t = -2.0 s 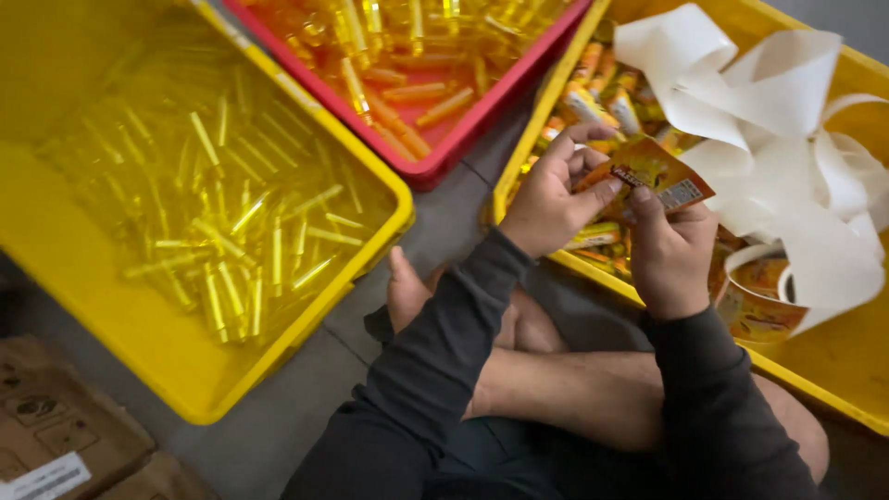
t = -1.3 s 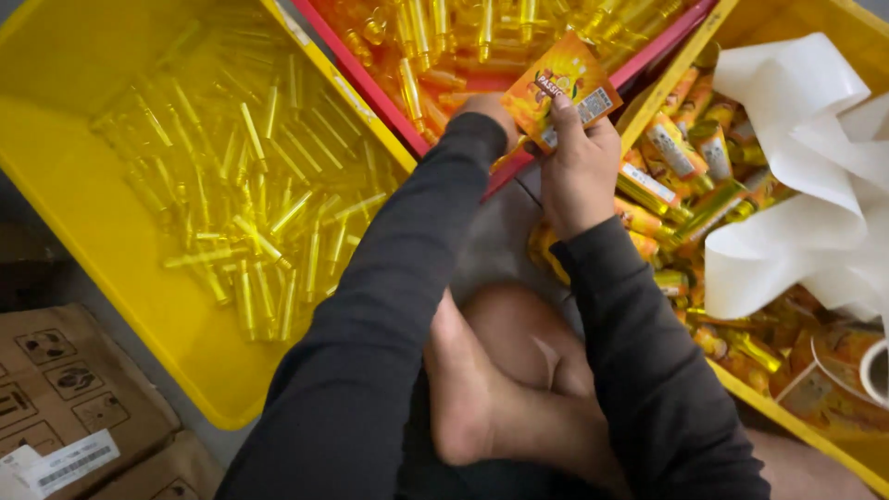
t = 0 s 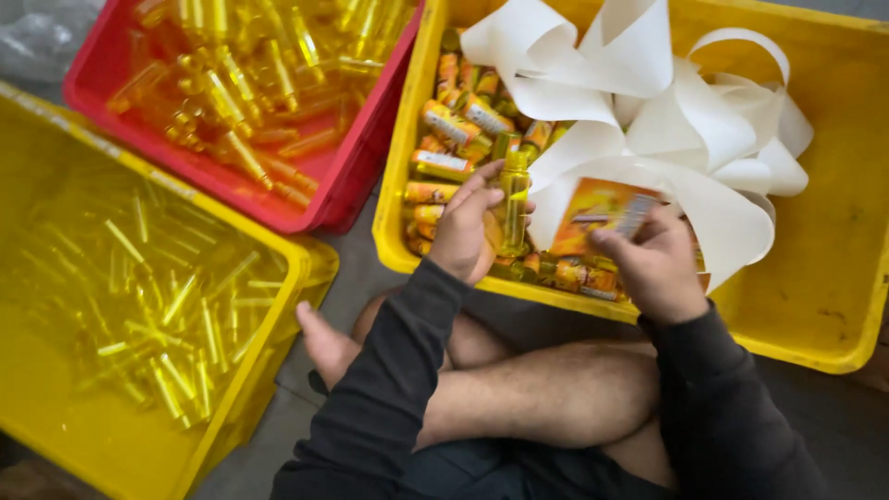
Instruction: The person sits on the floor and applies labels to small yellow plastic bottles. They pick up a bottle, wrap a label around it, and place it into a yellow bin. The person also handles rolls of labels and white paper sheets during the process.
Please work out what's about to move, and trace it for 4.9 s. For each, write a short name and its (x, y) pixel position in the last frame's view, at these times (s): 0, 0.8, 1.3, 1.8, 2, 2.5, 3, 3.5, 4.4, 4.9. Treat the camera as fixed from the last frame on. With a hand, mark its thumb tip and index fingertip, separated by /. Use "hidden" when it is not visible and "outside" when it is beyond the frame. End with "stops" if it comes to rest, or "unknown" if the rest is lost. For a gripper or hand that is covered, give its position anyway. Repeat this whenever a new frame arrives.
small yellow plastic bottle: (513, 203) (548, 202) (566, 210) (567, 210) (570, 211) (568, 209) (572, 210) (574, 213) (583, 218) (608, 226)
left hand: (497, 194)/(505, 163) (535, 200)/(546, 160) (545, 196)/(572, 166) (546, 198)/(576, 168) (551, 201)/(579, 171) (586, 226)/(586, 169) (594, 252)/(583, 173) (599, 278)/(573, 179) (592, 245)/(587, 179) (596, 246)/(610, 216)
right hand: (585, 241)/(599, 219) (606, 226)/(601, 230) (603, 224)/(601, 235) (604, 223)/(600, 231) (601, 224)/(597, 229) (610, 219)/(599, 224) (631, 211)/(621, 226) (641, 202)/(629, 216) (644, 206)/(630, 219) (640, 208)/(628, 229)

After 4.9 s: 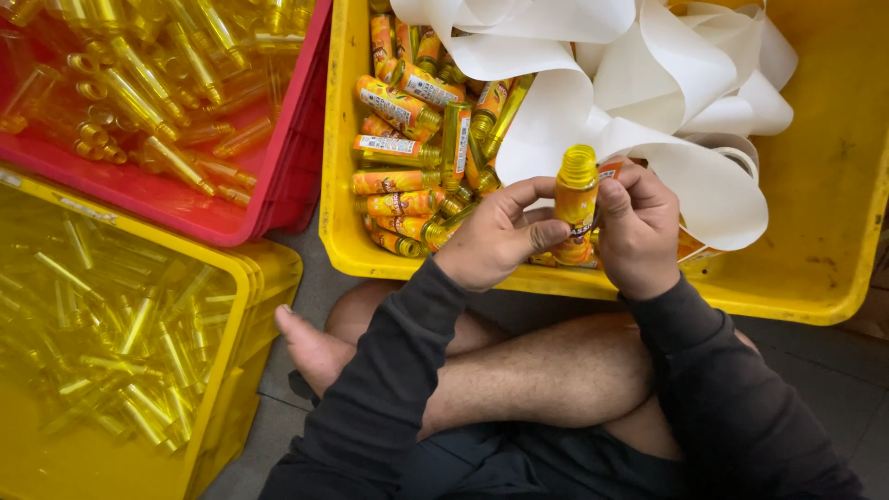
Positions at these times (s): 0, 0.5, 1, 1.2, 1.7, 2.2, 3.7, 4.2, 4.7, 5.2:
orange Passion label: (578, 211) (562, 207) (547, 189) (533, 181) (403, 91) (415, 94) stops
small yellow plastic bottle: (575, 203) (556, 195) (535, 189) (520, 182) (414, 90) (424, 86) stops
orange Passion label: hidden hidden hidden hidden hidden hidden (612, 191) (614, 166) (584, 156) (599, 201)
roll of orange labels: (715, 185) (715, 185) (715, 185) (715, 185) (683, 205) (710, 191) hidden (695, 185) stops
white backing paper strip: (636, 100) (636, 100) (636, 100) (636, 100) (636, 100) (621, 100) (586, 98) (585, 77) (584, 74) (599, 63)
left hand: (564, 225)/(577, 190) (560, 222)/(569, 176) (525, 204)/(517, 175) (512, 203)/(507, 174) (456, 156)/(447, 94) (602, 272)/(640, 218) (586, 203)/(590, 191) (594, 220)/(592, 193) (565, 220)/(556, 230) (552, 231)/(583, 222)
right hand: (609, 179)/(599, 202) (568, 204)/(589, 151) (558, 213)/(571, 172) (576, 205)/(589, 155) (671, 203)/(689, 189) (619, 238)/(621, 232) (630, 203)/(698, 134) (610, 211)/(648, 151) (569, 202)/(573, 182) (617, 181)/(606, 180)

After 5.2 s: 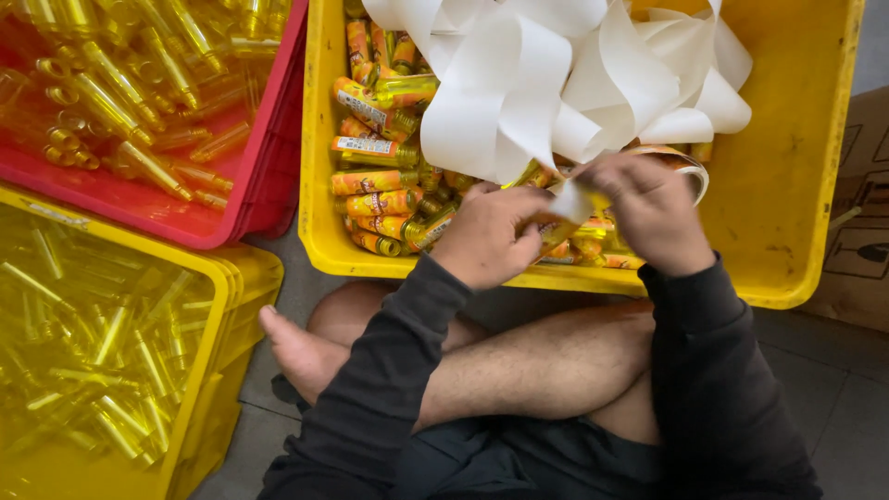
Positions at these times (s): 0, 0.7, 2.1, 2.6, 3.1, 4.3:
orange Passion label: (576, 199) (513, 172) (106, 114) (288, 94) (597, 150) (522, 215)
small yellow plastic bottle: hidden hidden hidden (32, 106) (456, 136) (478, 190)
left hand: (532, 228)/(561, 218) (485, 201)/(455, 139) (33, 93)/(42, 95) (58, 97)/(27, 92) (424, 163)/(413, 125) (467, 172)/(486, 145)
right hand: (593, 179)/(582, 178) (521, 212)/(578, 178) (126, 114)/(119, 112) (321, 108)/(322, 103) (589, 198)/(596, 158) (531, 207)/(530, 211)

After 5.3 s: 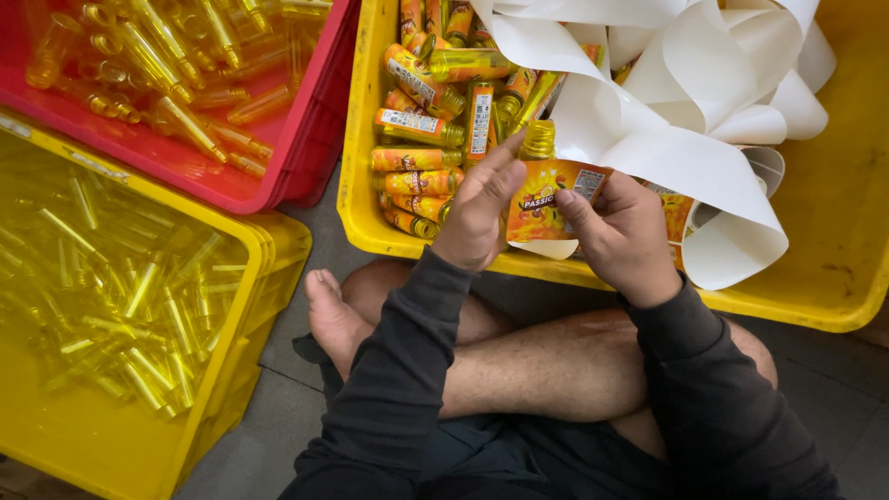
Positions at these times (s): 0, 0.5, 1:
left hand: (521, 171)/(540, 125) (557, 208)/(545, 130) (565, 239)/(543, 124)
right hand: (566, 195)/(564, 193) (578, 192)/(567, 196) (606, 173)/(585, 190)

